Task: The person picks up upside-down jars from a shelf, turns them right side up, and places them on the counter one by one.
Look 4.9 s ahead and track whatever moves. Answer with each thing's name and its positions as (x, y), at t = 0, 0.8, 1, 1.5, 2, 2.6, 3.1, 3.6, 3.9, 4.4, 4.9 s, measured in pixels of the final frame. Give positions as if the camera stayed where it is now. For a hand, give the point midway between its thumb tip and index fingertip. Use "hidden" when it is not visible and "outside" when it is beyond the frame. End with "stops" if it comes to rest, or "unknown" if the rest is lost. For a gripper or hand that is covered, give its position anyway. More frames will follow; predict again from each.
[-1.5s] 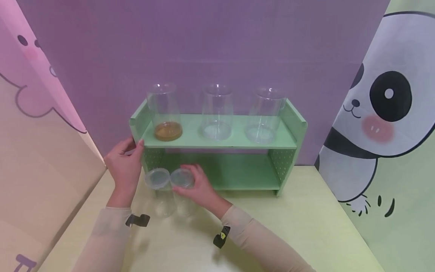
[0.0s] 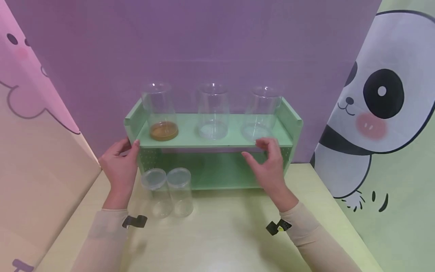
large clear plastic jar with clear lid: (260, 114) (260, 114) (260, 114) (261, 114) (261, 116) (261, 125) (254, 143) (236, 168) (230, 179) (226, 190) (223, 194)
left hand: (132, 138) (132, 139) (132, 139) (132, 138) (132, 139) (132, 139) (132, 139) (132, 139) (132, 138) (132, 139) (141, 143)
right hand: (242, 148) (257, 127) (256, 123) (255, 121) (256, 122) (255, 132) (248, 152) (230, 176) (226, 185) (221, 195) (220, 198)

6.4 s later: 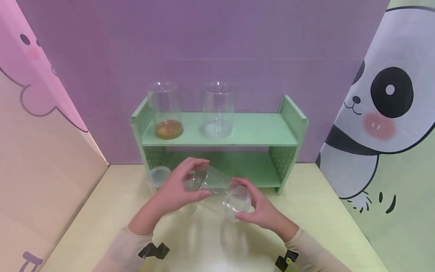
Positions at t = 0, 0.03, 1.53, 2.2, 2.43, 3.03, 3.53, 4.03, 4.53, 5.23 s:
large clear plastic jar with clear lid: (220, 192) (220, 192) (227, 190) (230, 197) (228, 199) (230, 199) (231, 200) (231, 201) (230, 200) (218, 197)
left hand: (205, 176) (204, 176) (202, 195) (216, 207) (219, 208) (212, 202) (185, 181) (136, 142) (138, 133) (139, 135)
right hand: (228, 195) (228, 194) (239, 180) (227, 183) (225, 186) (226, 185) (227, 185) (227, 185) (225, 184) (212, 183)

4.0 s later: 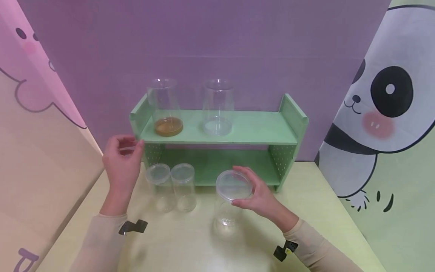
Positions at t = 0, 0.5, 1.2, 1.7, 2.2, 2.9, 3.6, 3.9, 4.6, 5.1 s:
large clear plastic jar with clear lid: (230, 199) (229, 198) (217, 195) (210, 194) stops
right hand: (226, 183) (224, 182) (211, 181) (203, 180) (202, 180) (203, 181) (224, 151) (225, 127) (219, 111) (216, 110)

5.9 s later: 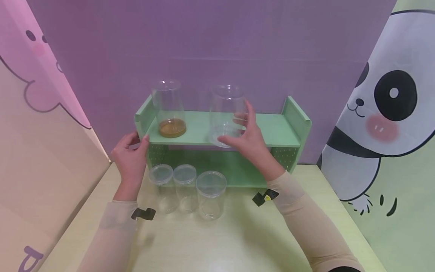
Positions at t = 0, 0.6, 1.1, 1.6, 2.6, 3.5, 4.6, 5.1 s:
large clear plastic jar with clear lid: (227, 116) (231, 129) (233, 143) (233, 157) (231, 181) (224, 192) (221, 187) (227, 187)
left hand: (142, 134) (141, 134) (142, 134) (141, 134) (137, 133) (226, 173) (213, 169) (202, 180)
right hand: (225, 118) (230, 131) (232, 146) (232, 160) (230, 184) (226, 192) (229, 194) (241, 186)

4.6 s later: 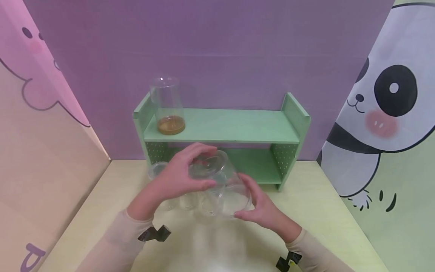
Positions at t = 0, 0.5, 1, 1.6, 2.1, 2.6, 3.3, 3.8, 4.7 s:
large clear plastic jar with clear lid: (220, 184) (227, 184) (223, 185) (231, 184) (231, 194) (231, 197) (240, 195) (241, 195) (244, 186)
left hand: (212, 166) (201, 177) (195, 183) (206, 198) (221, 207) (222, 207) (152, 150) (141, 129) (142, 130)
right hand: (228, 191) (240, 183) (240, 180) (242, 168) (226, 178) (224, 182) (233, 181) (235, 180) (240, 173)

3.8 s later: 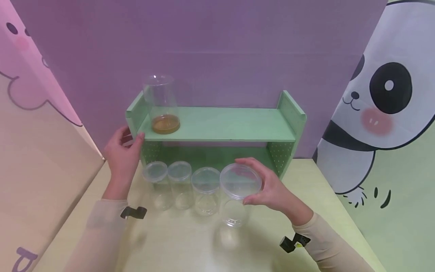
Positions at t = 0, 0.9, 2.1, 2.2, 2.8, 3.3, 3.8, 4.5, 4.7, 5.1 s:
large clear plastic jar with clear lid: (238, 195) (241, 185) (235, 190) stops
right hand: (231, 180) (236, 172) (229, 178) (229, 178) (229, 178) (231, 178) (244, 169) (294, 136) (290, 131) (287, 129)

